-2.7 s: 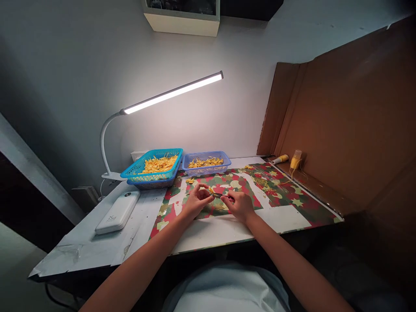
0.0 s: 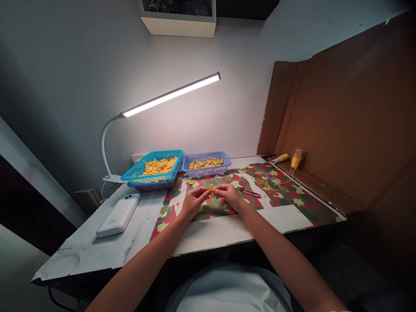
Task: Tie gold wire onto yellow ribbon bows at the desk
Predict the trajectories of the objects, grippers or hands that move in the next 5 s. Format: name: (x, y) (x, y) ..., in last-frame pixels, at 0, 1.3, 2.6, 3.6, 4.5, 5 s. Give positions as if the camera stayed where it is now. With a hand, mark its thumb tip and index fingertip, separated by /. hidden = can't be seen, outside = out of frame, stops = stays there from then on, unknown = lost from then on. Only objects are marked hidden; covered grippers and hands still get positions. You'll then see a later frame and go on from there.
yellow ribbon bow with bell and gold wire: (211, 188) (209, 194) (215, 196) (212, 192) stops
right hand: (212, 190)/(212, 193) (218, 185)/(226, 193) (218, 180)/(226, 189) (215, 198)/(224, 194) stops

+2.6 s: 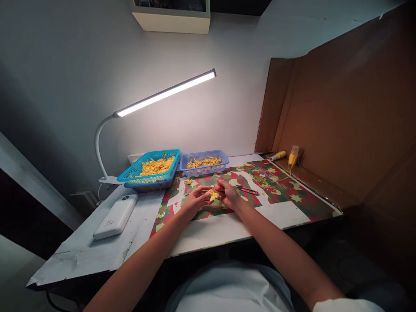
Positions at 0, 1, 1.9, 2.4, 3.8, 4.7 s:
right hand: (216, 178)/(224, 188) (214, 197)/(222, 192) (212, 195)/(221, 191) stops

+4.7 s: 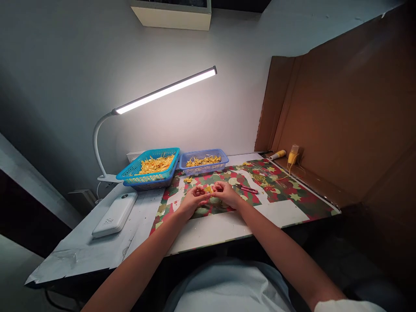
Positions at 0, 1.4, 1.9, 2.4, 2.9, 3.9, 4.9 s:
left hand: (211, 194)/(204, 191) (207, 194)/(209, 194) (212, 191)/(208, 193) (212, 195)/(208, 193) (213, 196)/(209, 196) (211, 195)/(212, 195) (209, 193)/(208, 189)

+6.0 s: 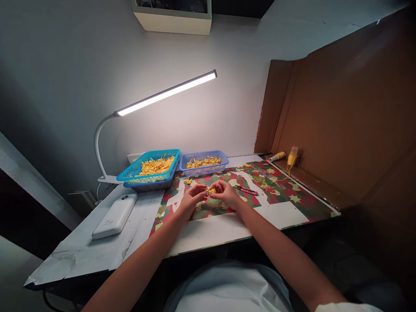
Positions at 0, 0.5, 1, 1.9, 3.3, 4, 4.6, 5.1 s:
left hand: (207, 192)/(207, 188) (208, 194)/(207, 188) (207, 193)/(207, 189) (210, 196)/(207, 190) (210, 195)/(212, 196) (210, 196)/(211, 195) (206, 190)/(207, 194) (212, 202)/(209, 193)
right hand: (209, 196)/(213, 190) (209, 194)/(212, 189) (208, 194)/(214, 191) (209, 193)/(218, 192) stops

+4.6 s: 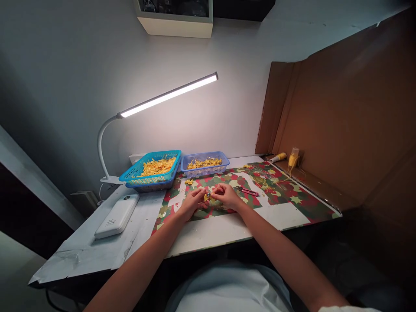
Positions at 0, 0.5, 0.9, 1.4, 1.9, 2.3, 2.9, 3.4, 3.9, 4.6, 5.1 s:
yellow ribbon bow with bell and gold wire: (207, 197) (208, 196) (208, 196) (208, 195) (208, 195) (204, 201) (223, 217) (230, 219) (228, 220) stops
left hand: (207, 190)/(209, 194) (213, 203)/(210, 194) (213, 201)/(209, 195) (211, 198)/(210, 194) (212, 197)/(208, 196) (202, 204)/(204, 205) (221, 220)/(224, 223) (226, 222)/(230, 225) (230, 225)/(232, 228) (192, 195)/(193, 197) (193, 193)/(193, 196)
right hand: (210, 196)/(221, 193) (211, 195)/(221, 193) (210, 195)/(222, 192) (210, 194)/(222, 191) (211, 193)/(222, 191) (214, 175)/(223, 181) (217, 168)/(227, 168) (214, 171)/(219, 171) (207, 177)/(211, 176) (203, 202)/(210, 200) (210, 199)/(212, 201)

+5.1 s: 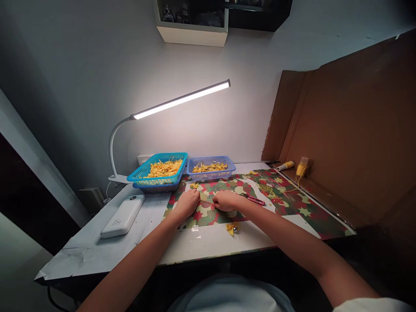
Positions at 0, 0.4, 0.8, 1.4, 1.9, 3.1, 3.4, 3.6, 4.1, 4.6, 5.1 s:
red and black thread snips: (254, 199) (254, 199) (254, 199) (254, 199) (254, 199) (254, 199) (254, 199) (250, 198) (220, 181) (110, 219) (89, 226)
yellow ribbon bow with bell and gold wire: (232, 228) (232, 228) (232, 228) (232, 228) (232, 228) (222, 224) (213, 225) (199, 212) (155, 195) (121, 237) (107, 247)
yellow ribbon bow with gold wire: (194, 185) (194, 185) (194, 185) (195, 185) (177, 164) hidden hidden hidden hidden hidden hidden
left hand: (198, 197)/(198, 201) (202, 196)/(206, 198) (193, 177)/(193, 180) (198, 187)/(195, 185) (180, 164)/(179, 167) (219, 219)/(216, 223) (214, 214)/(204, 219) (205, 205)/(193, 210) (156, 182)/(145, 198) (127, 223)/(108, 244) (111, 227)/(95, 252)
right hand: (215, 205)/(217, 207) (223, 193)/(223, 194) (224, 196)/(230, 199) (222, 208)/(226, 210) (225, 202)/(227, 207) (222, 215)/(224, 223) (226, 204)/(224, 207) (248, 200)/(250, 199) (222, 177)/(216, 183) (143, 217)/(147, 205) (185, 211)/(189, 198)

